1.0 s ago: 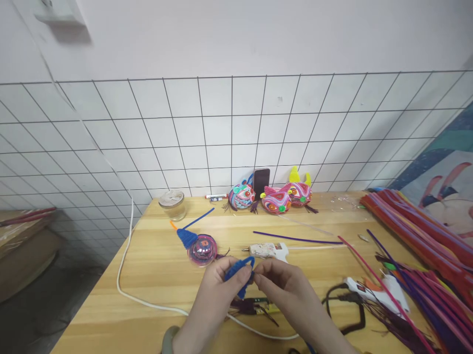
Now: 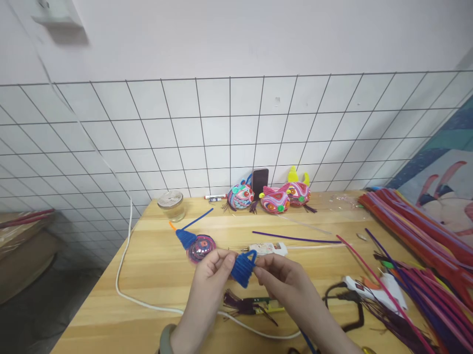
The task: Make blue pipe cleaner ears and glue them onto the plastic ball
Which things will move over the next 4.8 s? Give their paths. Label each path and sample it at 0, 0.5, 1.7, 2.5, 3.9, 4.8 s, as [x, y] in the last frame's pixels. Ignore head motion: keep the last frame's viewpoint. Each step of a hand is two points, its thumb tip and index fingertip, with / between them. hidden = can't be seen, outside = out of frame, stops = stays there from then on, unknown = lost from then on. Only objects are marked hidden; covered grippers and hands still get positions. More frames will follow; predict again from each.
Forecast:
blue pipe cleaner ear with long stem: [243, 268] [245, 273] [253, 262] [248, 261] [248, 269] [243, 277]
left hand: [240, 254]/[240, 259] [229, 248]/[234, 266] [242, 285]/[256, 268] [241, 283]/[251, 269] [241, 280]/[249, 278] [244, 277]/[247, 275]
right hand: [252, 267]/[255, 273] [252, 265]/[263, 286] [255, 268]/[261, 286] [252, 270]/[254, 287] [251, 279]/[250, 287] [251, 277]/[256, 278]

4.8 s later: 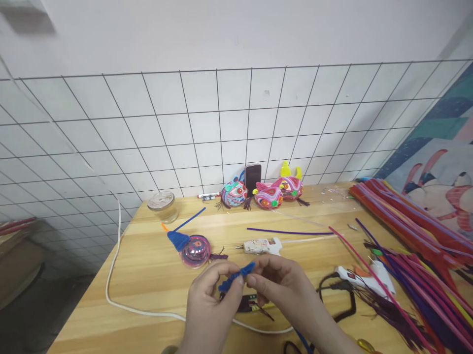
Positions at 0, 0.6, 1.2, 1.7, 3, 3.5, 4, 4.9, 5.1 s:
blue pipe cleaner ear with long stem: [235, 278] [245, 280] [239, 282] [239, 279] [240, 282] [240, 281] [239, 284] [240, 279] [240, 280]
left hand: [237, 278]/[240, 276] [243, 273]/[247, 277] [240, 262]/[240, 266] [235, 259]/[241, 261] [243, 262]/[243, 274] [243, 263]/[243, 270] [244, 264]/[244, 278] [241, 261]/[245, 264] [241, 263]/[243, 261]
right hand: [243, 278]/[249, 278] [243, 274]/[251, 279] [247, 272]/[239, 278] [249, 269]/[249, 281] [247, 270]/[246, 283] [245, 272]/[248, 285] [247, 275]/[246, 287] [246, 269]/[246, 281] [247, 269]/[246, 281]

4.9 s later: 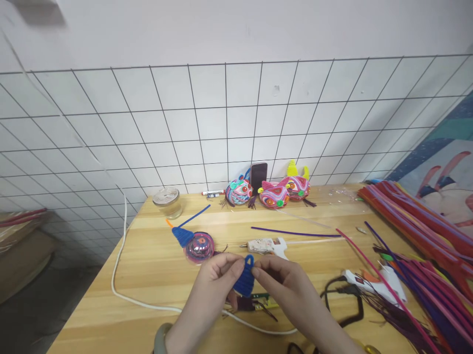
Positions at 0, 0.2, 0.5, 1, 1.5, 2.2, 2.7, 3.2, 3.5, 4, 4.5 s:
blue pipe cleaner ear with long stem: [245, 278] [245, 279] [245, 277] [244, 280] [242, 283] [246, 272] [252, 264] [251, 262] [249, 259] [234, 259] [227, 266]
left hand: [247, 260]/[250, 263] [246, 262]/[248, 260] [246, 260]/[248, 263] [247, 263]/[246, 268] [248, 263]/[245, 271] [240, 257]/[242, 252] [249, 278]/[255, 255] [246, 276]/[255, 255] [240, 272]/[251, 256] [232, 263]/[241, 254] [230, 266]/[237, 270]
right hand: [252, 268]/[252, 280] [253, 268]/[251, 280] [253, 268]/[251, 280] [252, 272]/[249, 284] [252, 273]/[250, 285] [255, 261]/[263, 276] [255, 259]/[259, 273] [255, 261]/[255, 275] [252, 260]/[259, 284] [254, 264]/[246, 265] [257, 267]/[250, 263]

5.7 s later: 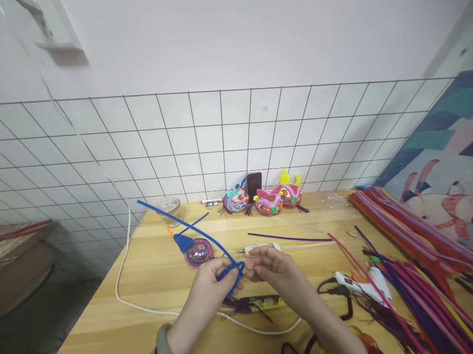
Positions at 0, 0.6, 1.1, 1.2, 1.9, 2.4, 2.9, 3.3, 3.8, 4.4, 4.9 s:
blue pipe cleaner ear with long stem: [234, 278] [235, 281] [249, 306] [250, 306] [244, 293] [257, 312] [244, 285] [235, 273] [228, 264] [253, 312] [247, 311]
left hand: [244, 268]/[242, 273] [245, 270]/[244, 275] [262, 294]/[264, 302] [263, 295]/[264, 303] [256, 277]/[251, 281] [269, 298]/[268, 301] [248, 273]/[247, 271] [236, 261]/[234, 259] [227, 254]/[225, 252] [261, 299]/[260, 308] [251, 295]/[247, 305]
right hand: [252, 265]/[252, 257] [254, 263]/[249, 260] [248, 274]/[251, 288] [248, 275]/[251, 288] [250, 275]/[244, 265] [264, 296]/[257, 296] [263, 278]/[253, 265] [281, 255]/[272, 249] [283, 264]/[286, 273] [249, 284]/[247, 288] [249, 283]/[251, 291]

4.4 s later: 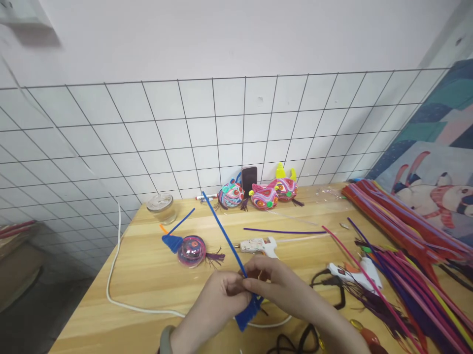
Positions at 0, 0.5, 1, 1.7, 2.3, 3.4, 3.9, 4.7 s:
blue pipe cleaner ear with long stem: [248, 309] [242, 308] [240, 303] [233, 287] [233, 273] stops
left hand: [257, 296]/[255, 305] [247, 292]/[243, 302] [248, 289]/[250, 294] [241, 276]/[238, 267] [233, 262]/[230, 253] [229, 252]/[241, 256] [236, 259]/[241, 263] [238, 259]/[243, 267]
right hand: [244, 281]/[243, 285] [245, 280]/[247, 288] [247, 272]/[246, 278] [246, 270]/[244, 275] [245, 263]/[247, 262] [245, 263]/[249, 268] [242, 267]/[245, 271] [243, 267]/[245, 275]

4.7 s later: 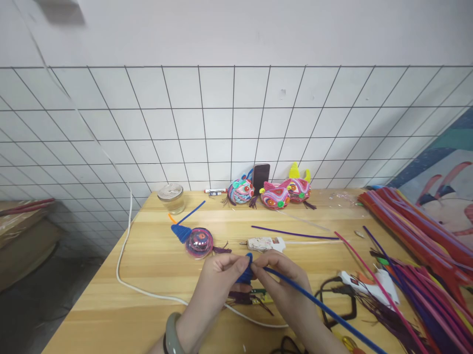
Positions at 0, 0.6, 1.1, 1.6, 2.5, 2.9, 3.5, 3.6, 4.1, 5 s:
blue pipe cleaner ear with long stem: [246, 271] [245, 274] [245, 271] [247, 271] [246, 279] [246, 281] [247, 300] [249, 305] [249, 317] [249, 272]
left hand: [251, 257]/[254, 265] [251, 257]/[250, 269] [240, 248]/[248, 257] [239, 248]/[247, 256] [250, 258]/[251, 269] [250, 260]/[251, 270] [255, 273]/[252, 285] [255, 277]/[254, 288] [256, 288]/[258, 299] [252, 265]/[258, 261]
right hand: [254, 265]/[256, 273] [250, 263]/[249, 269] [253, 258]/[256, 273] [254, 257]/[256, 269] [256, 258]/[258, 272] [257, 261]/[256, 273] [260, 280]/[258, 277] [261, 285]/[257, 273] [260, 302]/[258, 289] [258, 256]/[261, 266]

